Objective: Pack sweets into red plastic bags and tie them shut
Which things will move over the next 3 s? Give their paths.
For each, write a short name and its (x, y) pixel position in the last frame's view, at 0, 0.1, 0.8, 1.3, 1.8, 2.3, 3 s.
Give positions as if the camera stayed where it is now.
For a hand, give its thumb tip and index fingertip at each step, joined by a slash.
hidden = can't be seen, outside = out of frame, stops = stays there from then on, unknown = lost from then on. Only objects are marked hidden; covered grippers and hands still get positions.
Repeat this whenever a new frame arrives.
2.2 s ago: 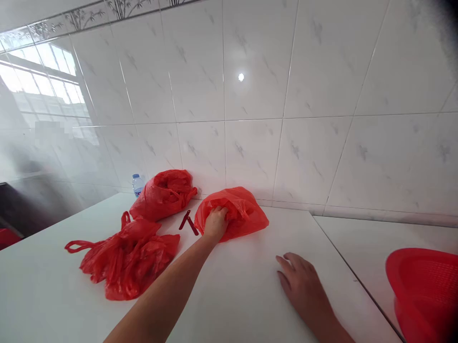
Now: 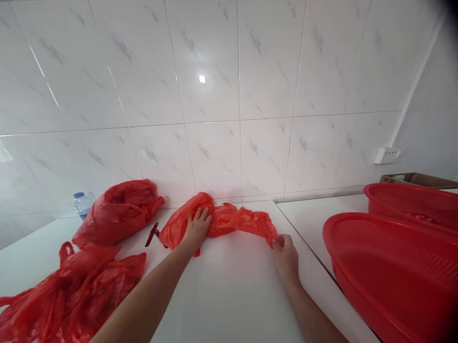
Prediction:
red plastic bag: (255, 224) (264, 217) (270, 223) (249, 254) (252, 234) (252, 245) (248, 238)
left hand: (203, 227)/(213, 218) (200, 223)/(211, 211) (229, 251)/(231, 237) (236, 260)/(225, 230) (211, 238)/(212, 244) (220, 251)/(218, 255) (206, 251)/(212, 251)
right hand: (275, 240)/(275, 242) (281, 237)/(280, 239) (282, 234)/(284, 243) (263, 259)/(263, 264) (285, 235)/(288, 237) (273, 238)/(279, 229) (289, 249)/(283, 241)

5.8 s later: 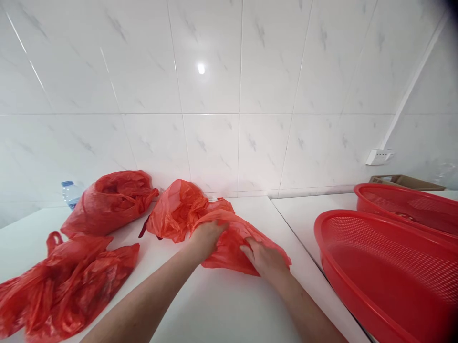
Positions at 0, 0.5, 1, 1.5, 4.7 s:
red plastic bag: (236, 245) (248, 257) (250, 268) (245, 256) (249, 260)
left hand: (213, 245)/(229, 230) (233, 272)/(247, 255) (231, 288)/(237, 288) (216, 250)/(218, 239) (218, 256)/(220, 241)
right hand: (247, 245)/(248, 251) (261, 259)/(258, 234) (271, 236)/(268, 250) (275, 231)/(267, 228) (349, 244)/(344, 237)

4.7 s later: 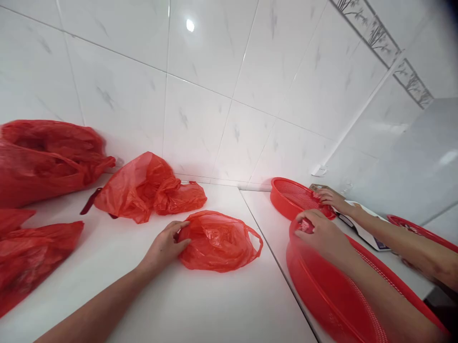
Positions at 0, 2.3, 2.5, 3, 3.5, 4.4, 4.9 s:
handful of wrapped sweets: (306, 226) (212, 237) stops

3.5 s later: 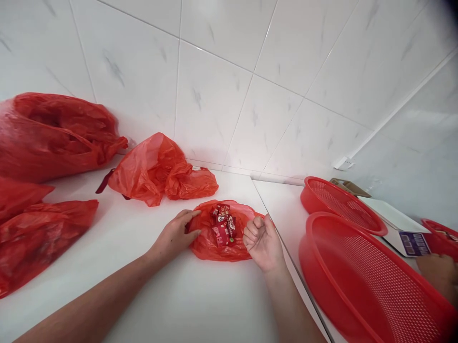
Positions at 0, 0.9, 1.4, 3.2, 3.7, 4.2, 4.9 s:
red plastic bag: (223, 232) (223, 231) (224, 231) (223, 230) (230, 230) (237, 229) (227, 232)
right hand: (265, 214)/(260, 229) (265, 216)/(265, 235) (266, 216)/(265, 235) (228, 235)/(241, 248) (197, 267)/(214, 268) (246, 227)/(249, 239) (257, 229)/(261, 226)

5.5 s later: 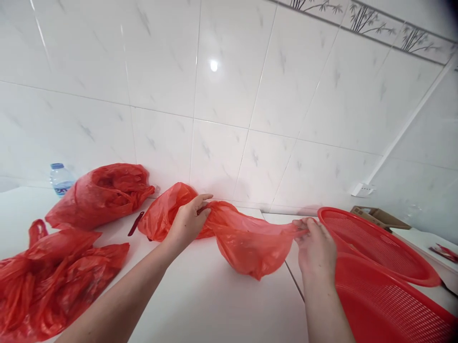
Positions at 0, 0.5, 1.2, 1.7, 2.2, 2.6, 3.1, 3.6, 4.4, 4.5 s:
red plastic bag: (252, 243) (243, 265) (230, 254) (230, 269) (231, 270) (228, 277) (223, 277) (223, 288) (224, 291) (224, 291)
left hand: (211, 208)/(213, 196) (205, 209)/(207, 198) (191, 248)/(184, 214) (229, 251)/(225, 234) (215, 243)/(218, 242) (218, 246)/(218, 244) (214, 244)/(216, 248) (229, 256)/(227, 255) (220, 246)/(218, 255) (219, 245)/(217, 254)
right hand: (304, 217)/(303, 220) (287, 211)/(288, 216) (280, 245)/(284, 231) (240, 232)/(240, 230) (257, 241)/(247, 242) (247, 243)/(244, 244) (250, 238)/(235, 244) (227, 248)/(223, 253) (229, 256)/(230, 259) (226, 261)/(228, 253)

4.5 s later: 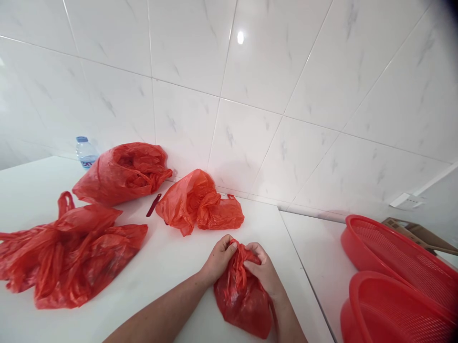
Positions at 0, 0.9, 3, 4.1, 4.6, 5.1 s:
bundle of red plastic bags: (185, 201) (185, 201) (185, 201) (189, 200) (194, 199) (194, 199)
red plastic bag: (243, 295) (244, 295) (185, 289) (96, 229) stops
red plastic bag: (226, 213) (226, 213) (226, 213) (226, 213) (253, 237) (262, 228)
crumpled red plastic bag: hidden hidden hidden (214, 204) (229, 227) (216, 232)
left hand: (238, 243)/(234, 251) (247, 260)/(244, 260) (172, 279)/(199, 259) (212, 218)/(210, 198) (223, 244)/(223, 221) (215, 223)/(215, 221)
right hand: (246, 261)/(246, 252) (255, 256)/(250, 246) unknown

